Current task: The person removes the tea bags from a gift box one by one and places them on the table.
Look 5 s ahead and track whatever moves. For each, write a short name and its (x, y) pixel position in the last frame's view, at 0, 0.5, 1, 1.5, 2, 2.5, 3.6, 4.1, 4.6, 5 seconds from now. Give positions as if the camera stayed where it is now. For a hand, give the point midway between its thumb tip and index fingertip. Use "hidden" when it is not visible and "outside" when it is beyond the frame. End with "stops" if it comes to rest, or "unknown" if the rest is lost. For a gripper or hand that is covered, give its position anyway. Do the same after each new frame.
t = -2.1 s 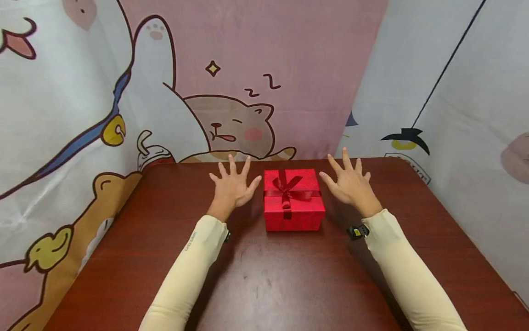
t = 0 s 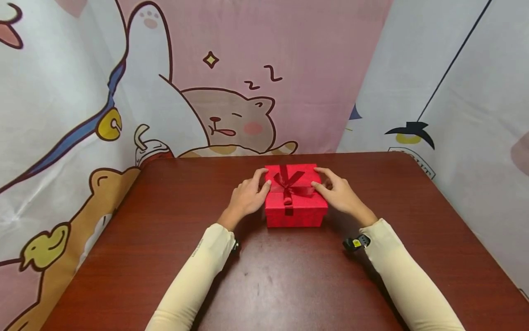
red gift box lid with ribbon bow: (294, 187) (294, 186) (292, 173) (272, 169) (249, 170) (231, 175) (220, 184) (221, 190) (223, 196) (223, 196)
left hand: (275, 176) (274, 173) (270, 160) (250, 156) (228, 156) (212, 162) (202, 176) (204, 183) (205, 188) (210, 179)
right hand: (319, 177) (319, 175) (317, 161) (298, 157) (275, 157) (257, 163) (245, 180) (246, 188) (247, 193) (245, 179)

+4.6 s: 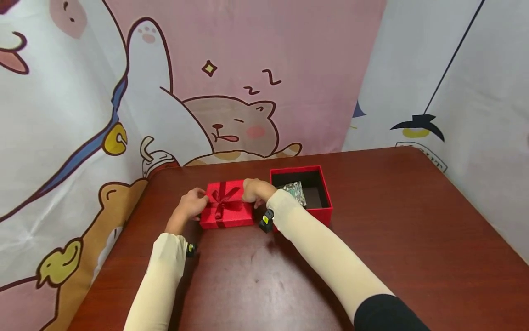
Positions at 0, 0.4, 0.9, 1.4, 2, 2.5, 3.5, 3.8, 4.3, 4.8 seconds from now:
teal patterned tea bag: (293, 193) (293, 193) (293, 193) (293, 193) (293, 193) (288, 197) (284, 194) (286, 191) (301, 183) (331, 174)
left hand: (211, 195) (215, 186) (238, 178) (265, 177) (278, 182) stops
right hand: (252, 197) (249, 184) (267, 176) (288, 177) (298, 184) (298, 184) (293, 187) (297, 182) (313, 174) (345, 166)

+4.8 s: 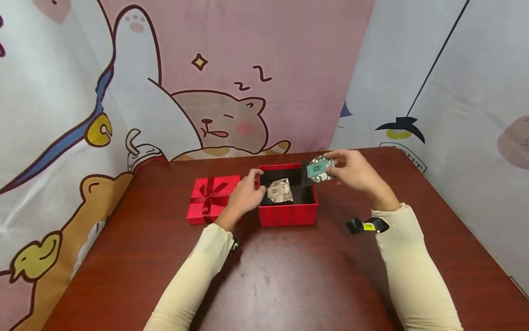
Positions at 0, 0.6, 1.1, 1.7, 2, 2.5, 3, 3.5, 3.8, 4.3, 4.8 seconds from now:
teal patterned tea bag: (318, 170) (335, 172) (328, 186) (328, 193) (328, 194) (328, 198) stops
right hand: (332, 164) (351, 166) (343, 179) (340, 187) (339, 186) (342, 186) (340, 182) (335, 174) (326, 171) (302, 172) (289, 180)

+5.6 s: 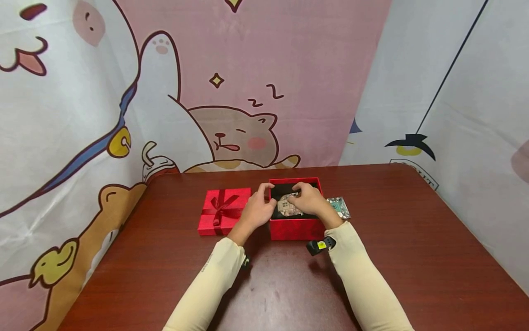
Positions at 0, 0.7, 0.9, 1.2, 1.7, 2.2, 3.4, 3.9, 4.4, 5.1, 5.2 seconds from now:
beige patterned tea bag: (288, 205) (286, 203) (285, 203) (284, 201) (290, 197) (302, 194) (345, 189) (360, 194) (364, 201) stops
right hand: (297, 193) (294, 195) (292, 196) (294, 197) (301, 192) (314, 189) (363, 184) (378, 190) (381, 195) (380, 199) (380, 200)

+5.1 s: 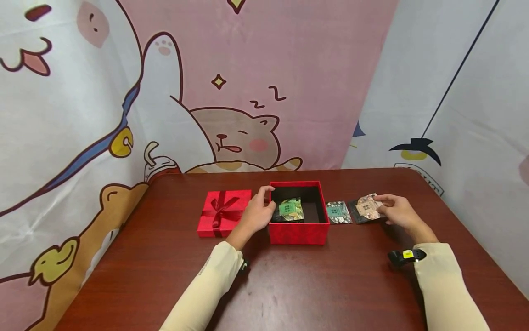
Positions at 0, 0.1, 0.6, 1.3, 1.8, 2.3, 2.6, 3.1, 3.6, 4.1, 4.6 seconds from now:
right hand: (383, 204) (383, 205) (385, 204) (384, 199) (368, 191) (353, 184) (341, 181) (313, 186) (299, 191) stops

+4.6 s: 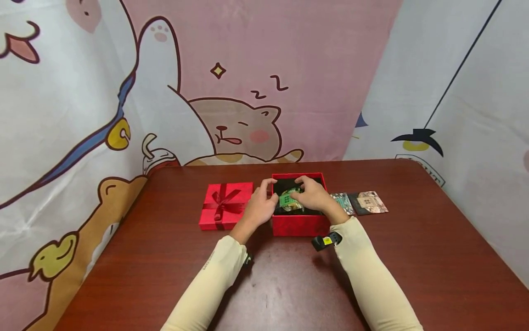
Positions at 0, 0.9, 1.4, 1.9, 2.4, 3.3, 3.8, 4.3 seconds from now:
green patterned tea bag: (289, 200) (286, 198) (290, 194) (300, 190) (315, 188) (355, 186) (377, 189) (389, 193)
right hand: (299, 187) (294, 192) (298, 189) (309, 185) (327, 181) (371, 180) (394, 182) (406, 185)

